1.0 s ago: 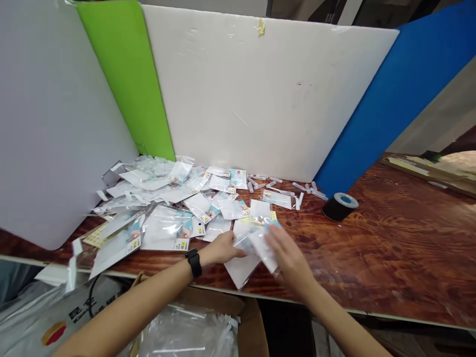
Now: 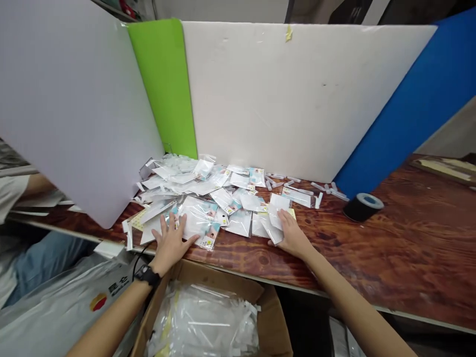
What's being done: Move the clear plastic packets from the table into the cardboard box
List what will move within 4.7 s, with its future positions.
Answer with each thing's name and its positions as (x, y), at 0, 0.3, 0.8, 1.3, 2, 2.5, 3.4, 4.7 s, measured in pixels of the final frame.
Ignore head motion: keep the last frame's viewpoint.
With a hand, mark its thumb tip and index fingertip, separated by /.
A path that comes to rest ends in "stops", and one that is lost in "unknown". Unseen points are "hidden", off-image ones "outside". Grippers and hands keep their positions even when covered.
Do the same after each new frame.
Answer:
bunch of clear plastic packets: (273, 220) (270, 213) (264, 210) (268, 200) (304, 193) (280, 194) (284, 188) outside
stack of clear plastic packets: hidden hidden hidden hidden (249, 180) (241, 183) (247, 171) (390, 281)
left hand: (195, 231)/(183, 214) (204, 215)/(195, 200) (241, 237)/(242, 215) (242, 217)/(246, 204) (255, 205)/(260, 199) (245, 194)/(246, 183) (253, 183)/(252, 174) (350, 286)/(379, 281)
right hand: (274, 236)/(276, 212) (275, 225)/(267, 208) (258, 236)/(258, 205) (262, 216)/(254, 199) (307, 198)/(310, 184) (267, 205)/(277, 186) (275, 195)/(275, 182) outside

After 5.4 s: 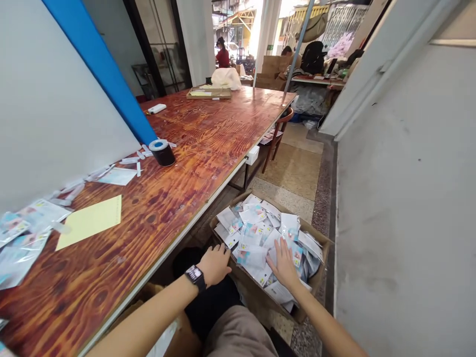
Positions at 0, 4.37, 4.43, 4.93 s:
fanned bunch of clear plastic packets: hidden outside outside (27, 245)
right hand: (267, 256)/(272, 241) outside (10, 216)/(6, 214) (49, 235)/(44, 228)

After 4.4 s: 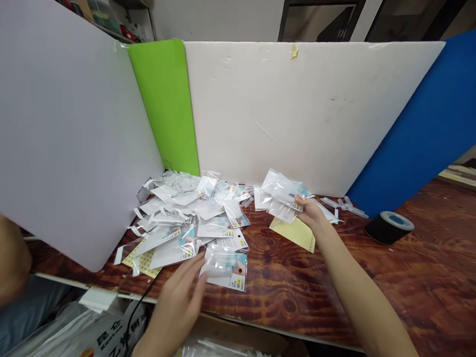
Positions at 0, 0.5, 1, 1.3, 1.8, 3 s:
fanned bunch of clear plastic packets: (280, 195) (280, 212) (278, 217) (275, 218) (279, 219) (317, 205)
clear packets with white cards: (234, 204) (234, 204) (239, 199) (238, 197) (240, 197) (256, 183)
left hand: (205, 272)/(209, 257) (257, 231)/(255, 226) (252, 211)/(245, 204) (253, 213)/(247, 209) (265, 219)/(260, 216) (246, 176)/(253, 178)
right hand: (291, 194)/(291, 192) (292, 217)/(293, 211) (288, 219)/(290, 215) (284, 220)/(284, 214) (288, 220)/(286, 213) (333, 217)/(332, 208)

